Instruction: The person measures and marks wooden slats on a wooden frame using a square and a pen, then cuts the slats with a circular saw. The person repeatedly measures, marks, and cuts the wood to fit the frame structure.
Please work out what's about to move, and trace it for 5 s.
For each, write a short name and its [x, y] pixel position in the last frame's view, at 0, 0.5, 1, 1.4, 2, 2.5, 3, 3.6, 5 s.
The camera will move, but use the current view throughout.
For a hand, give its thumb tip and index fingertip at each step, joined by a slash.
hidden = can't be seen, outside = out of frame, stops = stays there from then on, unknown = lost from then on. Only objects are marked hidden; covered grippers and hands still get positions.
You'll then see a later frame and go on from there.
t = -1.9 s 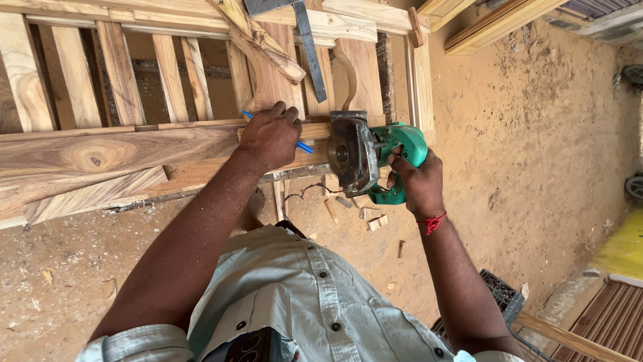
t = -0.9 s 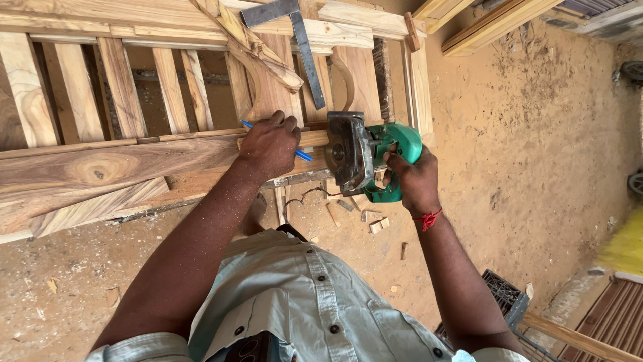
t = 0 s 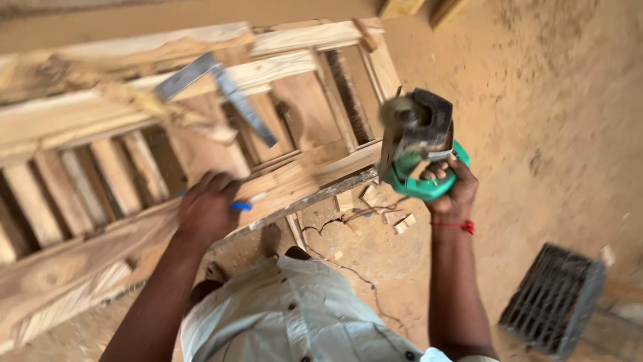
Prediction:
green circular saw: [422, 143] [409, 121] [398, 117] [396, 122] [404, 132] stops
blue pen: [233, 205] [237, 221] [253, 219] [256, 226] [218, 229] [182, 236] [107, 262] [5, 280] outside
short plain wooden slat: [229, 193] [243, 202] [271, 195] [285, 201] [256, 209] [218, 231] [190, 219] [81, 204] outside
left hand: [246, 203]/[241, 183] [241, 219]/[242, 192] [279, 215]/[263, 189] [294, 218]/[278, 195] [253, 212]/[251, 192] [235, 223]/[208, 232] [132, 242]/[150, 238] [25, 264]/[39, 258] outside
right hand: [454, 157]/[450, 156] [426, 140]/[422, 143] [417, 132]/[412, 133] [419, 137]/[410, 129] [427, 149]/[419, 149] [292, 217]/[274, 207] [199, 241]/[183, 215] [66, 238]/[88, 201] [79, 261]/[67, 246]

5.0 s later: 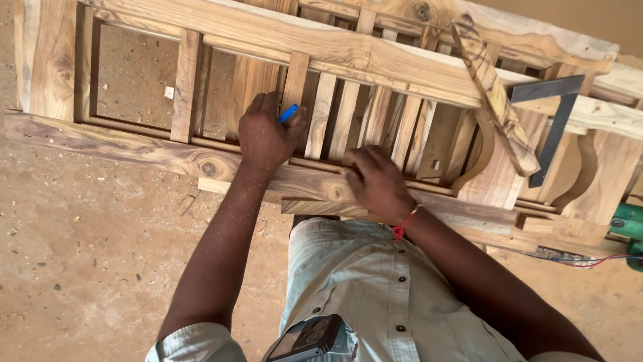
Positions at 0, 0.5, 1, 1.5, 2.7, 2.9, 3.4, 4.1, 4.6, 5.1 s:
blue pen: [287, 114] [290, 114] [291, 117] [290, 118] [291, 121] [319, 131] [393, 131] [389, 122] [389, 119] [391, 113]
short plain wooden slat: [291, 106] [291, 106] [289, 110] [287, 112] [288, 112] [316, 123] [379, 132] [381, 132] [379, 133] [373, 130]
left hand: [301, 111]/[280, 99] [303, 110]/[278, 91] [302, 116]/[280, 93] [302, 114]/[278, 95] [303, 114]/[287, 107] [341, 123]/[320, 108] [409, 137]/[384, 123] [406, 124]/[386, 132] [403, 123]/[387, 133] [403, 118]/[383, 138]
right hand: [345, 171]/[347, 156] [355, 171]/[358, 165] [356, 169]/[360, 166] [357, 171]/[360, 165] [358, 174]/[361, 172] [376, 171]/[375, 168] [390, 168]/[393, 146] [388, 168]/[406, 122] [392, 171]/[410, 124] [399, 170]/[412, 124]

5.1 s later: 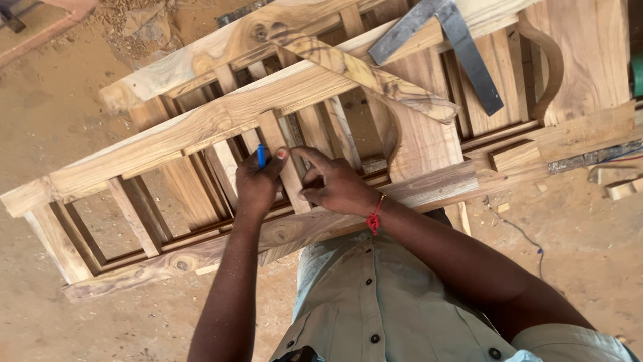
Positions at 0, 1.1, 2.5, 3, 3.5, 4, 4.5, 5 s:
green circular saw: [638, 75] [638, 75] [638, 75] outside outside outside outside outside
blue pen: [261, 157] [397, 202] [311, 222] [307, 285] stops
short plain wooden slat: [284, 162] [383, 176] [348, 173] [361, 171] [372, 156] [484, 122] [484, 111] [472, 109]
left hand: [284, 149]/[281, 173] [393, 192]/[386, 172] [276, 227]/[276, 200] [356, 199]/[351, 176] [398, 190]/[395, 163] [559, 193]/[559, 143] [537, 191]/[560, 150] [518, 180]/[549, 144]
right hand: [304, 196]/[295, 148] [454, 212]/[454, 199] outside/[625, 120] outside outside outside/[636, 192] outside outside

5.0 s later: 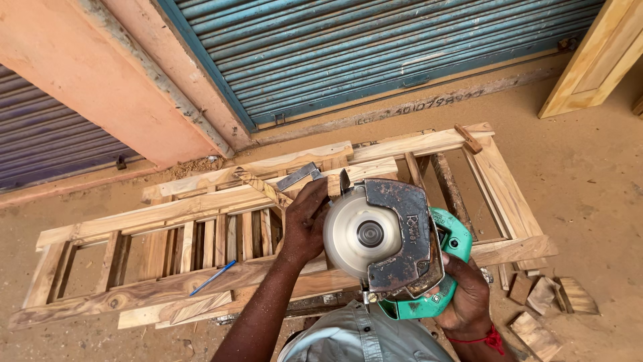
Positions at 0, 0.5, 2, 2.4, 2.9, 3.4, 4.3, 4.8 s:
green circular saw: [397, 244] [393, 241] [391, 234] [393, 227] [478, 194] [500, 204] [477, 213] [479, 216]
short plain wooden slat: [334, 188] [334, 190] [337, 195] [327, 201] [316, 207] [290, 233] [302, 244] [290, 254]
left hand: [333, 208]/[331, 182] [332, 207]/[333, 186] [333, 211]/[336, 190] [332, 220]/[338, 197] [326, 227]/[317, 206] [300, 244]/[290, 231] [319, 252]/[313, 230] [302, 262]/[295, 247]
right hand: [444, 256]/[424, 242] [440, 254]/[421, 236] [437, 245]/[418, 229] [438, 240]/[422, 232] [518, 231]/[511, 227] [519, 236]/[513, 228] [501, 239]/[499, 240] [501, 235]/[498, 234]

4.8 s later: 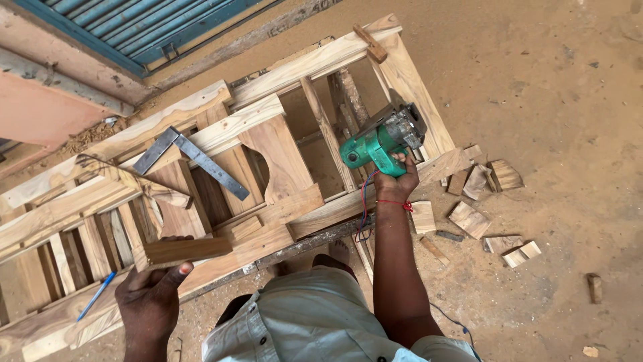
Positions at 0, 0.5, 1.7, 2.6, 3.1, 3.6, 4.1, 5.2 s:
green circular saw: [385, 141] [386, 139] [383, 123] stops
blue pen: [96, 296] [96, 296] [96, 296] [145, 217] [155, 220] [156, 220] [162, 209] [160, 210]
short plain wooden slat: [184, 251] [178, 248] [128, 220] [139, 216] [148, 213] [147, 212] [158, 213] [152, 211]
left hand: [187, 265]/[175, 250] [186, 260]/[176, 244] [149, 209]/[131, 210] [159, 207]/[152, 204] [170, 205]/[157, 203] [168, 205]/[161, 202] [176, 208]/[168, 199] [175, 206]/[161, 196]
right hand: [410, 153]/[406, 153] [418, 150]/[408, 147] [223, 246]/[222, 236] [197, 229]/[193, 221] [202, 235]/[198, 225] [198, 235]/[198, 229] [201, 231]/[203, 223] [197, 228]/[200, 221]

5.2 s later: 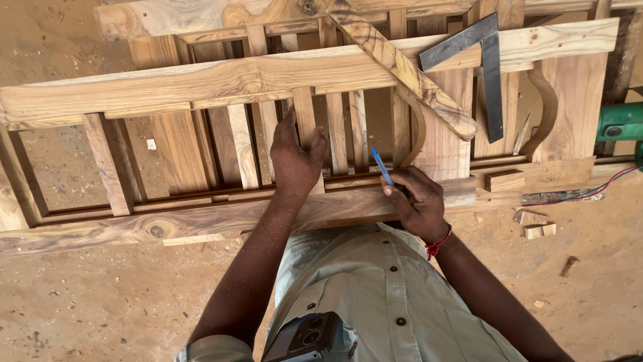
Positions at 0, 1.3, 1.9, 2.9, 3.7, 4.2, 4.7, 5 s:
blue pen: [383, 169] [410, 161] [502, 139] [532, 230] [486, 172] [452, 170] [434, 167] [383, 149]
long dark-streaked wooden slat: [401, 70] [401, 70] [401, 70] [422, 206] [313, 173] [204, 153] [208, 154] [205, 179]
left hand: [320, 131]/[292, 105] [323, 122]/[292, 108] [282, 152]/[271, 140] [375, 211]/[389, 178] [313, 218]/[298, 191] [212, 165]/[193, 164] [223, 166]/[197, 166] [235, 224]/[197, 217]
right hand: [386, 187]/[386, 177] [406, 181]/[402, 173] [487, 143]/[496, 124] [473, 243]/[495, 205] [455, 196]/[447, 181] [419, 192]/[409, 182] [403, 191]/[395, 183] [350, 175]/[348, 176]

